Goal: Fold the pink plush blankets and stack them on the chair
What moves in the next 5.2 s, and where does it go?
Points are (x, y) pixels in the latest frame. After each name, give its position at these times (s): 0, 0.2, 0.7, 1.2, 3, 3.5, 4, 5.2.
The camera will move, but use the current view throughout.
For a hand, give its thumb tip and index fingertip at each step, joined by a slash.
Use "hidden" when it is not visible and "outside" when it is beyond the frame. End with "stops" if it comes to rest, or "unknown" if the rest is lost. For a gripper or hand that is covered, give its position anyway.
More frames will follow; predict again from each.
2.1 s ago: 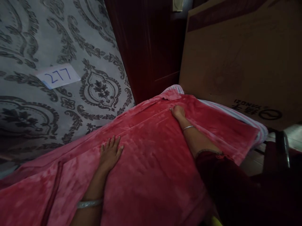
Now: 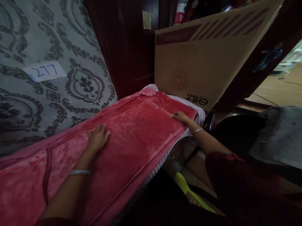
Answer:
pink plush blanket: (106, 154) (101, 155) (93, 166) (62, 190) (70, 186) (72, 186) (69, 195) (54, 198)
left hand: (110, 132)/(108, 126) (128, 145)/(130, 134) (145, 162)/(147, 150) (103, 138)/(110, 137) (74, 148)/(72, 139) (74, 151)/(74, 141) (78, 161)/(67, 151) (72, 192)/(67, 185)
right hand: (170, 117)/(172, 120) (170, 116)/(172, 119) (170, 116)/(171, 120) (124, 126)/(122, 124) (87, 212)/(82, 215) (85, 215)/(80, 216) (95, 217)/(85, 205) (147, 159)/(144, 141)

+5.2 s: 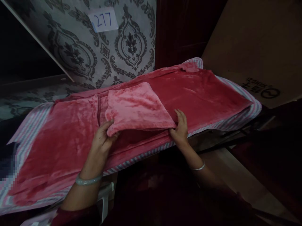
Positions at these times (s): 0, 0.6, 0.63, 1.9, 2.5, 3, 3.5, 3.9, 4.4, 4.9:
pink plush blanket: (105, 122) (106, 126) (107, 125) (106, 122) (107, 124) (108, 126) (107, 126) (103, 127) (105, 128) (107, 131)
left hand: (115, 124)/(112, 119) (118, 136)/(111, 123) (118, 136)/(112, 124) (112, 123)/(109, 132) (115, 135)/(112, 141) (116, 136)/(113, 143) (115, 140)/(114, 143) (116, 109)/(120, 104) (124, 99)/(123, 94) (125, 99)/(120, 94)
right hand: (171, 127)/(173, 110) (175, 131)/(170, 117) (175, 131)/(170, 117) (172, 129)/(168, 126) (165, 127)/(161, 124) (130, 141)/(122, 143) (128, 145)/(119, 133) (123, 138)/(112, 128) (121, 142)/(111, 132) (132, 93)/(134, 87)

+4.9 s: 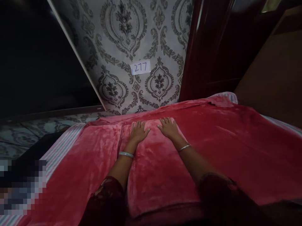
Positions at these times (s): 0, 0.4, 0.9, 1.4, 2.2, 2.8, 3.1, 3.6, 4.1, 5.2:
left hand: (149, 128)/(144, 122) (148, 127)/(141, 122) (145, 126)/(138, 122) (145, 126)/(137, 122) (141, 126)/(138, 121) (140, 130)/(140, 124) (141, 130)/(141, 124) (138, 127)/(138, 121) (148, 151)/(141, 141) (151, 180)/(144, 161)
right hand: (157, 123)/(159, 117) (159, 124)/(162, 119) (160, 124)/(163, 119) (160, 124)/(163, 119) (160, 124)/(163, 119) (144, 129)/(142, 123) (157, 126)/(159, 120) (171, 128)/(171, 122) (147, 150)/(146, 139) (153, 178)/(151, 159)

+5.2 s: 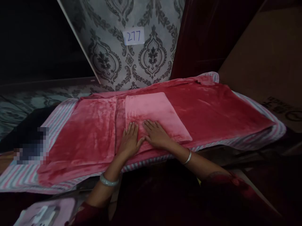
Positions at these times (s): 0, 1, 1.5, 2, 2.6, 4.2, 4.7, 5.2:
pink plush blanket: (122, 124) (122, 127) (122, 126) (122, 129) (122, 131) (124, 128) stops
left hand: (143, 137)/(137, 126) (136, 118)/(134, 110) (138, 120)/(135, 112) (134, 103)/(133, 98) (133, 105)/(132, 100) (155, 144)/(159, 146) unknown
right hand: (145, 136)/(144, 124) (141, 115)/(137, 108) (163, 110)/(164, 104) (142, 103)/(141, 98) (155, 99)/(158, 95) (194, 128)/(194, 121) (188, 128)/(184, 118) (142, 118)/(140, 111)

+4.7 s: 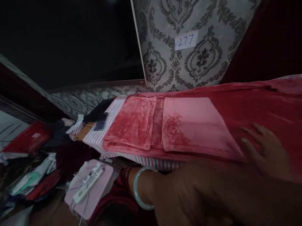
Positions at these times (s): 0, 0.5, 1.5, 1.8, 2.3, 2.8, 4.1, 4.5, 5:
pink plush blanket: (159, 124) (159, 124) (160, 124) (160, 125) (160, 126) (160, 127) (162, 125) (161, 126) (165, 129)
right hand: (242, 140)/(238, 128) (181, 117)/(179, 110) (156, 106)/(154, 102) (144, 107)/(144, 101) (144, 113)/(145, 107) (143, 113)/(145, 107) (145, 115)/(149, 109) (135, 103)/(134, 99) (144, 105)/(150, 100)

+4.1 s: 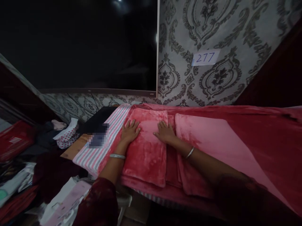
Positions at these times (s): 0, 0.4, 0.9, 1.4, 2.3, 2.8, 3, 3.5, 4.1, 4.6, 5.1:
left hand: (139, 129)/(138, 122) (138, 114)/(140, 109) (141, 117)/(142, 113) (139, 115)/(140, 111) (138, 133)/(137, 125) (133, 149)/(133, 140) (135, 151)/(133, 140) (133, 149)/(132, 138) (209, 161)/(202, 142) (204, 156)/(190, 137) (196, 173)/(188, 154)
right hand: (154, 132)/(158, 124) (142, 116)/(141, 110) (151, 119)/(159, 113) (150, 123)/(154, 116) (153, 148)/(157, 135) (126, 163)/(128, 149) (136, 169)/(140, 150) (158, 197)/(156, 167) (209, 148)/(201, 136) (209, 150)/(206, 138) (249, 166)/(246, 151)

